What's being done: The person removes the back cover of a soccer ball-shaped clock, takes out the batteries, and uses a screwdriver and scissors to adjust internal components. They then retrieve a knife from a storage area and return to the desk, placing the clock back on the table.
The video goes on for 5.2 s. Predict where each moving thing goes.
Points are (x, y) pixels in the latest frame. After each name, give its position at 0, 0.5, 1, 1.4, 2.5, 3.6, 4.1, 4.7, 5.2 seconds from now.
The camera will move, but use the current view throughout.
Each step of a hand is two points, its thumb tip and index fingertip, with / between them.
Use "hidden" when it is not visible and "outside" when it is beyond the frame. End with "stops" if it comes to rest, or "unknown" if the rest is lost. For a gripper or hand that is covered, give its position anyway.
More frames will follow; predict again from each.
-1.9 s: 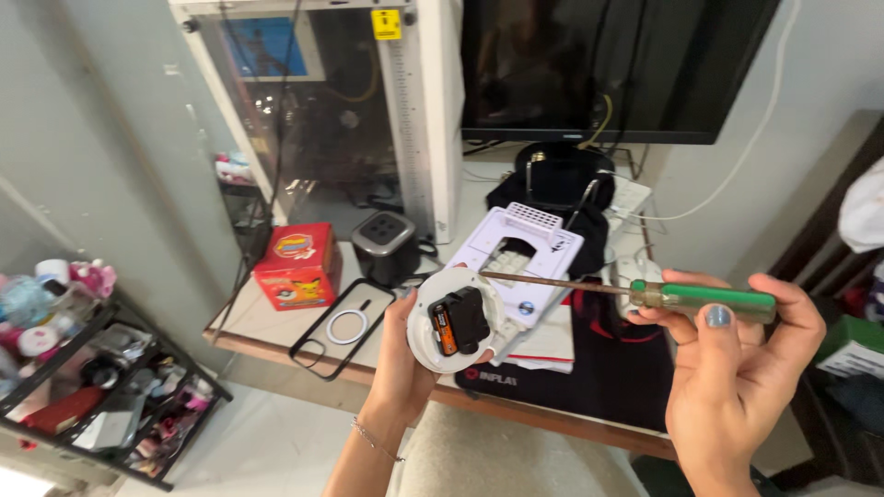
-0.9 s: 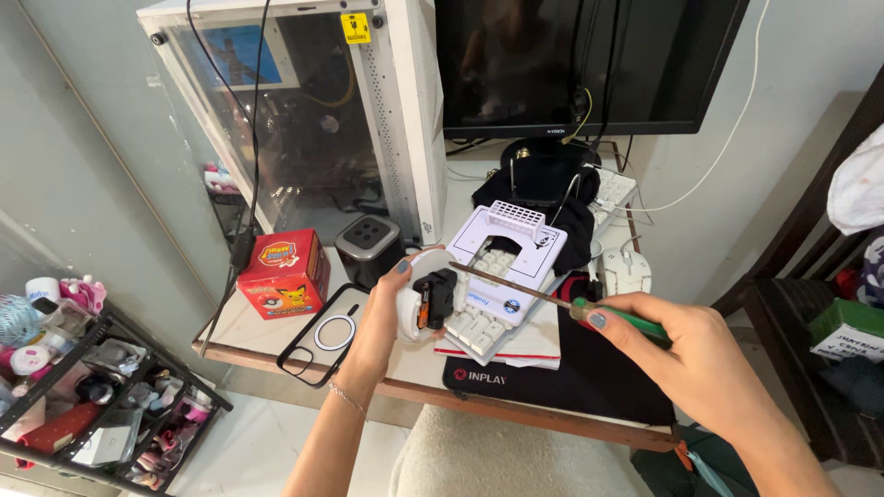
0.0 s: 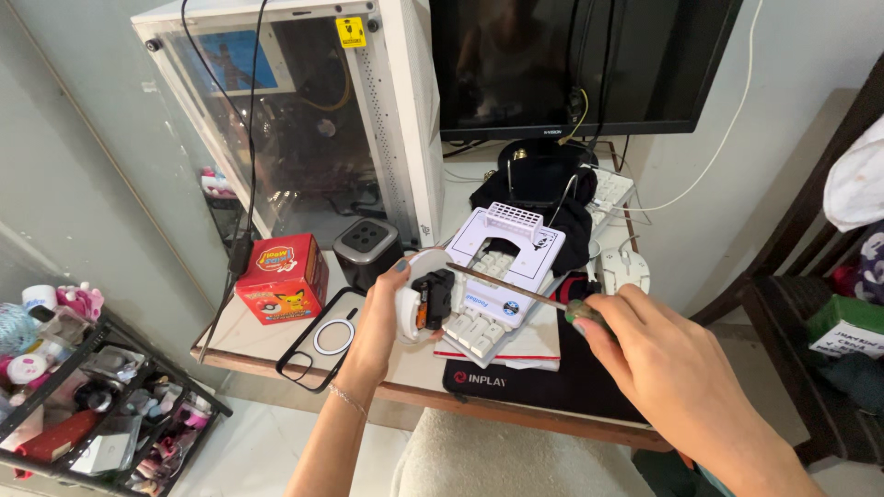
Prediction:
round white soccer ball clock: (425, 297) (427, 298) (429, 302) (436, 299) (447, 311) (446, 320) (444, 321) (447, 315) (451, 314)
green-handled screwdriver: (565, 308) (566, 314) (564, 318) (573, 321) (541, 322) (549, 319) (572, 330) (584, 320) (586, 329)
orange and black battery: (421, 309) (423, 311) (424, 316) (431, 314) (442, 327) (442, 335) (440, 338) (441, 332) (447, 329)
left hand: (401, 268)/(439, 271) (401, 269)/(441, 273) (405, 273)/(442, 273) (412, 271)/(449, 263) (425, 291)/(462, 272) (418, 296)/(459, 271) (417, 297)/(444, 305) (418, 284)/(451, 297) (422, 285)/(438, 299)
right hand: (582, 330)/(595, 309) (579, 341)/(589, 315) (582, 341)/(588, 317) (577, 337)/(594, 318) (545, 324)/(529, 325) (540, 323)/(536, 313) (540, 332)/(521, 306) (546, 332)/(529, 296) (547, 333)/(533, 303)

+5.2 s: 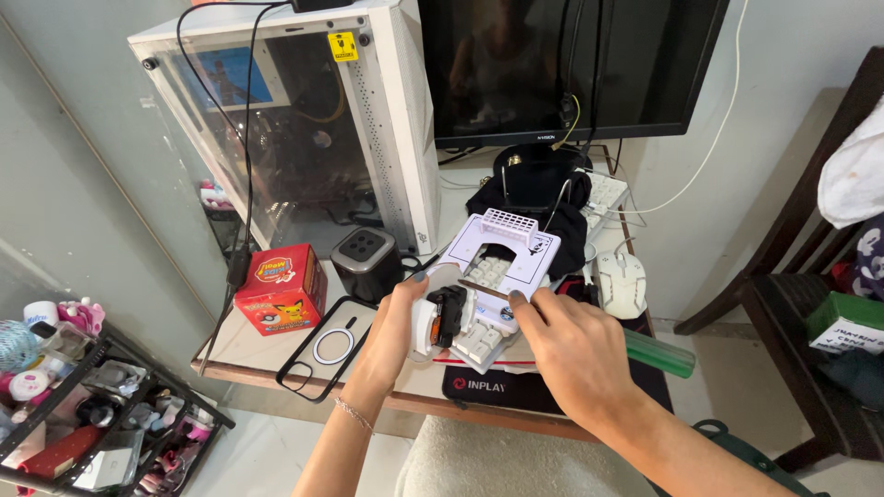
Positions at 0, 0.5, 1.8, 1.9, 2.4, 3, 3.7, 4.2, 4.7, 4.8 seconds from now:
round white soccer ball clock: (441, 311) (442, 321) (374, 311) (346, 321) (376, 362) (406, 360) (457, 345) (473, 347) (480, 354) (479, 355)
green-handled screwdriver: (573, 322) (583, 320) (578, 308) (583, 305) (607, 294) (600, 310) (594, 337) stops
orange and black battery: (437, 326) (433, 332) (372, 327) (343, 334) (372, 371) (402, 371) (448, 350) (473, 350) (481, 357) (481, 358)
left hand: (411, 282)/(428, 295) (407, 289)/(453, 293) (334, 299)/(361, 279) (300, 309)/(332, 292) (334, 339)/(382, 335) (363, 336)/(410, 325) (406, 314)/(457, 311) (434, 306)/(477, 329) (446, 309)/(489, 327) (447, 309)/(491, 325)
right hand: (535, 327)/(521, 297) (541, 313)/(534, 294) (566, 310)/(550, 307) (555, 320)/(535, 307) (571, 286)/(558, 266) (595, 288)/(602, 270) (478, 389)/(468, 325) (487, 381)/(473, 320) (489, 399)/(485, 333) (491, 397)/(487, 333)

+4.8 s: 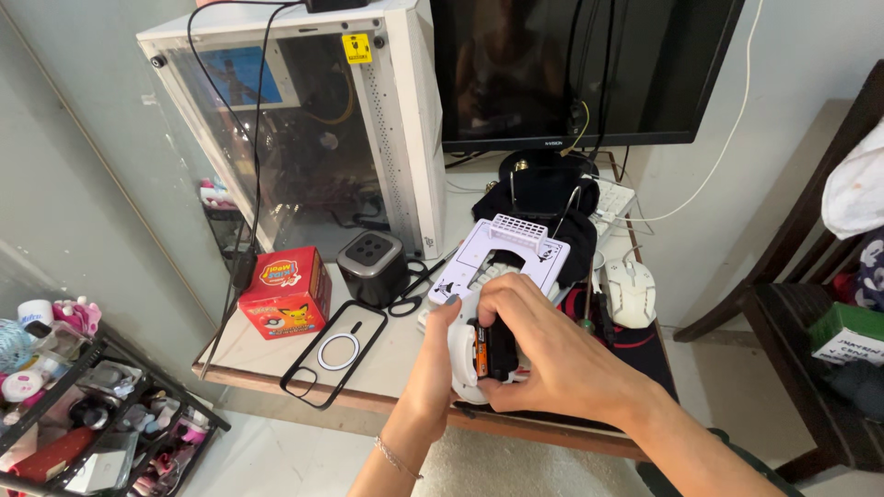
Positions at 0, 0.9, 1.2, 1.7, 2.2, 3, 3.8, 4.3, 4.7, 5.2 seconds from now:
round white soccer ball clock: (479, 347) (487, 347) (486, 347) (493, 343) (497, 344) (450, 342) (390, 327) (376, 319) (384, 313) (388, 312)
orange and black battery: (481, 349) (489, 349) (487, 348) (494, 343) (508, 349) (581, 338) hidden hidden hidden hidden
left hand: (449, 302)/(491, 320) (457, 301)/(500, 322) (455, 300)/(498, 316) (462, 292)/(504, 308) (469, 296)/(509, 318) (410, 300)/(463, 311) (345, 300)/(399, 297) (328, 296)/(379, 288) (335, 290)/(388, 284) (342, 284)/(398, 280)
right hand: (490, 385)/(487, 322) (496, 386)/(496, 321) (493, 385)/(499, 326) (496, 380)/(499, 311) (499, 383)/(509, 321) (585, 332)/(592, 318) (512, 281)/(513, 273) (443, 277)/(444, 274) (439, 272)/(446, 266) (444, 283)/(445, 275)

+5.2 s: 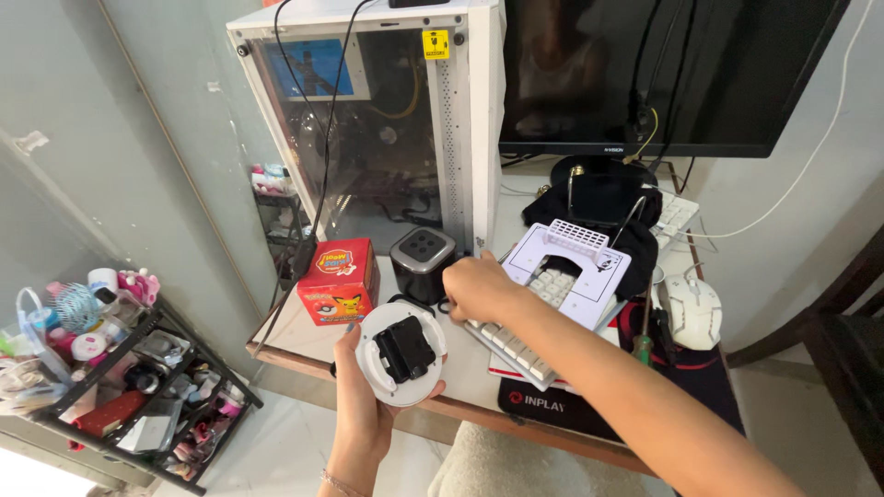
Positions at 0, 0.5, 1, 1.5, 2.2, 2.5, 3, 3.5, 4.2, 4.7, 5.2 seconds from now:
round white soccer ball clock: (401, 353) (389, 356) (385, 358) (383, 353) (461, 371) (528, 399) (550, 407) (558, 410) (515, 369) (512, 375) (509, 374)
small black-handled scissors: (449, 302) (456, 299) (458, 291) (459, 282) (553, 279) (563, 287) (591, 325) (582, 335) (626, 384) (623, 369) (606, 357)
left hand: (353, 326)/(411, 319) (342, 332)/(395, 322) (338, 332)/(392, 323) (341, 323)/(398, 321) (406, 336)/(476, 319) (477, 370)/(530, 309) (509, 372)/(555, 318) (513, 361)/(583, 338) (465, 328)/(524, 330) (470, 333)/(521, 331) (470, 331)/(517, 324)
right hand: (460, 315)/(461, 306) (466, 299)/(466, 292) (461, 311)/(468, 304) (445, 293)/(455, 286) (625, 273)/(612, 270) (631, 306)/(620, 302) (627, 352)/(618, 342) (593, 358)/(578, 353) (605, 372)/(584, 347) (593, 368)/(571, 346) (577, 361)/(563, 345)

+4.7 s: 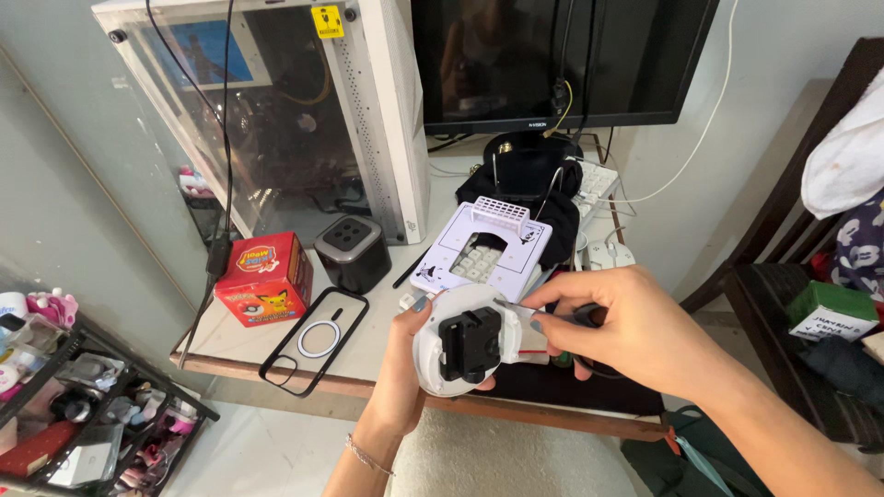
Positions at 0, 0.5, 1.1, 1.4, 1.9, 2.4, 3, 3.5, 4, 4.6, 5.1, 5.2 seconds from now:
round white soccer ball clock: (466, 340) (463, 339) (444, 335) (481, 355) (456, 353) (470, 361) (459, 336) (471, 351) (471, 348) (475, 346) (473, 353) (470, 353)
small black-handled scissors: (566, 323) (551, 313) (548, 297) (539, 310) (556, 264) (565, 273) (572, 295) (574, 289) (561, 301) (559, 308) (552, 320) (550, 324)
left hand: (422, 302)/(473, 298) (421, 300)/(469, 291) (395, 300)/(459, 299) (429, 306)/(495, 320) (411, 302)/(482, 317) (421, 310)/(487, 323) (413, 295)/(476, 307) (423, 299)/(494, 324) (421, 299)/(492, 321) (428, 299)/(493, 317) (431, 298)/(499, 323) (432, 297)/(498, 324)
right hand: (539, 324)/(520, 307) (524, 319)/(512, 306) (552, 271)/(536, 291) (535, 277)/(521, 289) (572, 266)/(560, 255) (557, 285)/(556, 268) (538, 301)/(538, 300) (552, 300)/(530, 288) (543, 315)/(528, 291) (538, 318)/(528, 294) (532, 329)/(520, 311) (534, 333)/(519, 317)

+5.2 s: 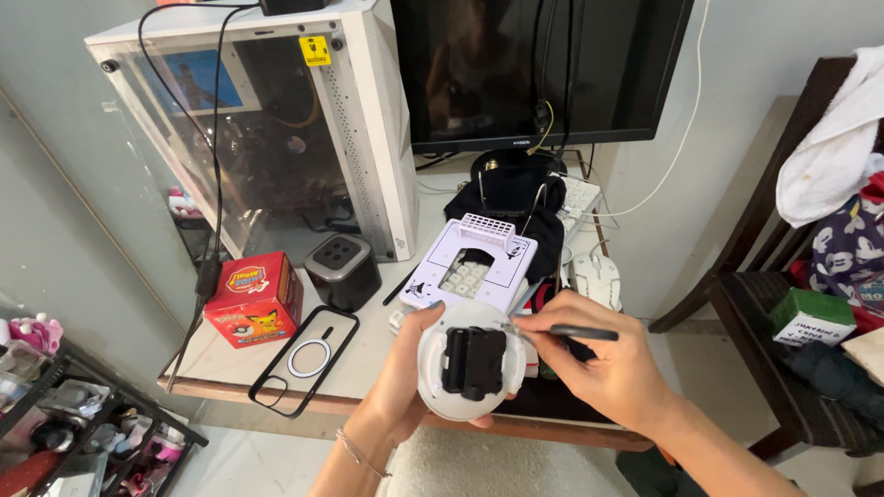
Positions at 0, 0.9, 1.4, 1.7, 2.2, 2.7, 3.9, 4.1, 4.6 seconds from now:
round white soccer ball clock: (471, 360) (476, 359) (488, 352) (488, 347) (488, 354) (478, 364) (487, 351) (480, 346) (468, 339)
small black-handled scissors: (550, 331) (567, 313) (564, 316) (558, 321) (555, 328) (555, 329) (563, 317) (561, 315) (573, 312)
left hand: (433, 305)/(498, 332) (434, 310)/(496, 332) (459, 337)/(493, 299) (475, 361)/(483, 288) (454, 342)/(488, 306) (433, 327)/(493, 334) (441, 349)/(479, 311) (422, 332)/(480, 313) (407, 313)/(492, 303)
right hand: (534, 340)/(520, 324) (548, 328)/(537, 306) (542, 321)/(536, 302) (535, 321)/(526, 306) (525, 330)/(525, 307) (532, 335)/(522, 319) (544, 319)/(530, 303) (542, 315)/(528, 307) (553, 313)/(542, 305)

